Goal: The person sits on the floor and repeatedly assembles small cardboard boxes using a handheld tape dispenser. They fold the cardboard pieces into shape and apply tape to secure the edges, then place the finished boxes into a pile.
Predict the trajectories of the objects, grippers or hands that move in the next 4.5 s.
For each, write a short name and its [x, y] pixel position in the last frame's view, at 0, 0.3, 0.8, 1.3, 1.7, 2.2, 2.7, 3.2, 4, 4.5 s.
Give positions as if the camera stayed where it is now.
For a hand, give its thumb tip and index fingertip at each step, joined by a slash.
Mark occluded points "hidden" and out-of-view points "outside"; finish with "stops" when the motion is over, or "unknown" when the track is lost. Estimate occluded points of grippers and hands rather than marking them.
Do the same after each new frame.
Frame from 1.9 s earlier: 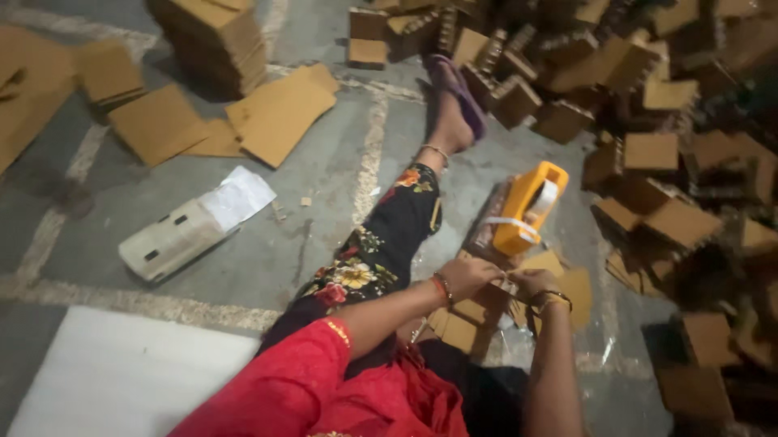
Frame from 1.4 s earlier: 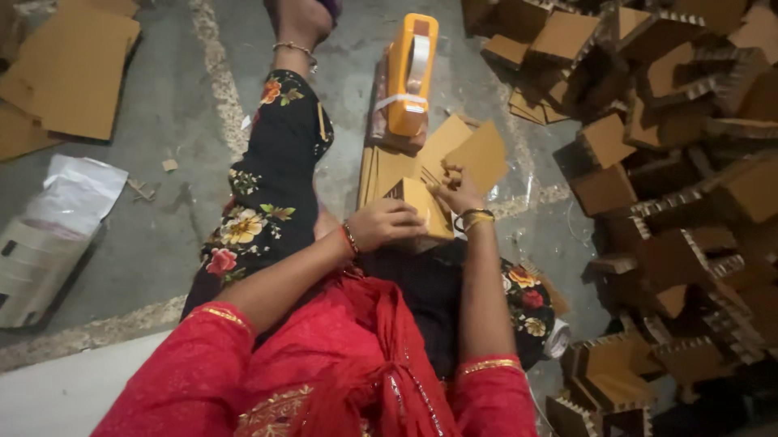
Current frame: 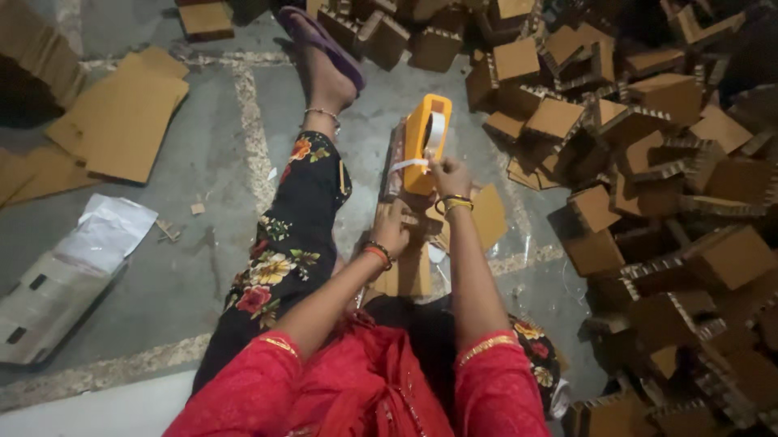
folded honeycomb cardboard box: [413, 231] [411, 231] [422, 223] [425, 244] [419, 226] hidden hidden hidden hidden hidden
folded honeycomb cardboard box: [592, 209] [592, 209] [592, 209] [592, 209] [592, 209] [592, 209] [605, 194] [453, 223] [410, 246] [413, 258]
left hand: [401, 225]/[404, 207] [400, 220]/[409, 204] [401, 224]/[407, 206] [404, 239]/[417, 226] [393, 217]/[404, 200] [390, 265]/[396, 230] [390, 259]/[398, 224] [379, 236]/[383, 223] [413, 232]/[409, 222] [404, 244]/[418, 231]
right hand: [428, 157]/[432, 169] [427, 231]/[428, 240] [417, 227]/[432, 205] [435, 236]/[427, 229] [444, 227]/[456, 202] [573, 146]/[575, 136] [557, 222]/[588, 200] [475, 215]/[467, 193] [430, 257]/[419, 241] [471, 218]/[492, 218]

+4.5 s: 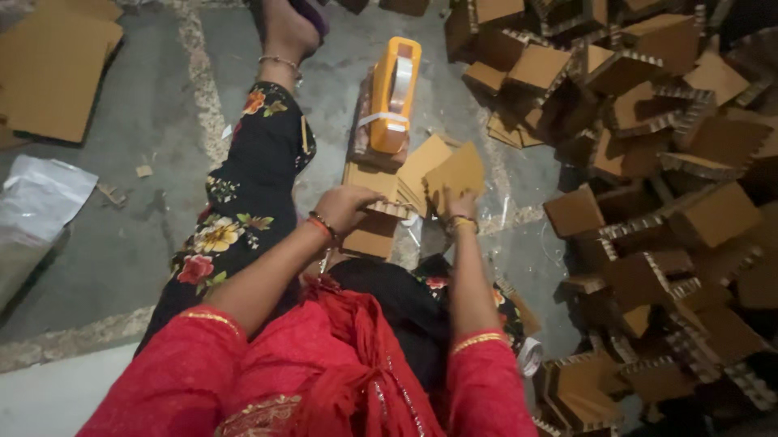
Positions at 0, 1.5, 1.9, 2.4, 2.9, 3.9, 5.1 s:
folded honeycomb cardboard box: [377, 225] [370, 218] [371, 210] [368, 206] [370, 202] [385, 230] [367, 205]
left hand: [369, 210]/[383, 195] [365, 214]/[381, 192] [375, 200]/[382, 185] [372, 179]/[384, 173] [370, 194]/[379, 177] [377, 215]/[386, 211] [365, 195]/[369, 176]
right hand: [445, 183]/[467, 182] [387, 219]/[408, 194] [383, 207]/[389, 201] [436, 152]/[434, 144] [405, 166]/[406, 178] [409, 205]/[410, 194] [408, 171]/[407, 164]

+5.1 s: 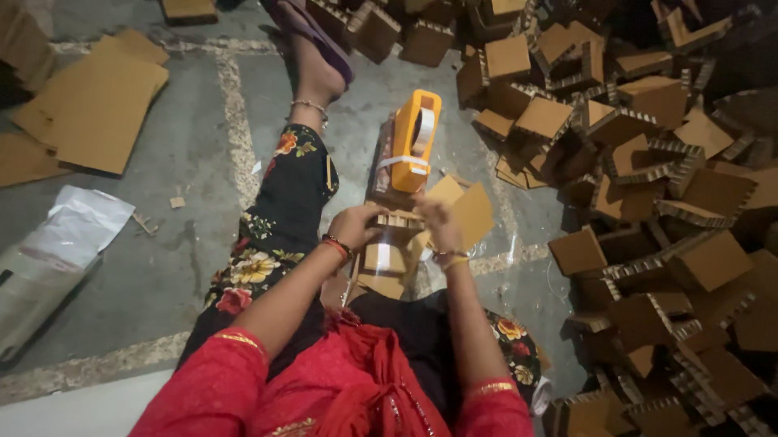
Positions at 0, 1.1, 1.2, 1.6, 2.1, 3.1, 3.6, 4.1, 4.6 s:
folded honeycomb cardboard box: [390, 240] [397, 240] [397, 237] [398, 239] [402, 237] [405, 230] [403, 234] [402, 239] [418, 242]
left hand: [382, 229]/[387, 211] [385, 231]/[392, 213] [385, 231]/[392, 212] [388, 229]/[394, 211] [395, 224]/[397, 205] [398, 217]/[398, 198] [399, 222]/[402, 204] [390, 221]/[404, 206] [392, 240]/[407, 235]
right hand: [422, 208]/[421, 201] [445, 158]/[438, 165] [445, 156]/[440, 167] [441, 163]/[442, 169] [429, 225]/[454, 217] [415, 231]/[422, 225] [416, 229]/[429, 233] [420, 207]/[421, 202] [424, 224]/[428, 216]

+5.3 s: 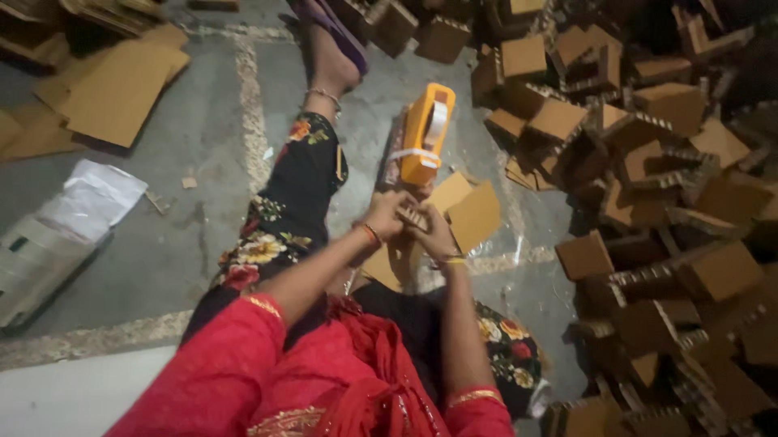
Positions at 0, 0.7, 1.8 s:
folded honeycomb cardboard box: [411, 221] [410, 222] [411, 249]
left hand: [407, 220]/[413, 202] [396, 215]/[404, 204] [400, 238]/[412, 230]
right hand: [413, 228]/[413, 209] [412, 226]/[409, 242] [424, 236]/[421, 226]

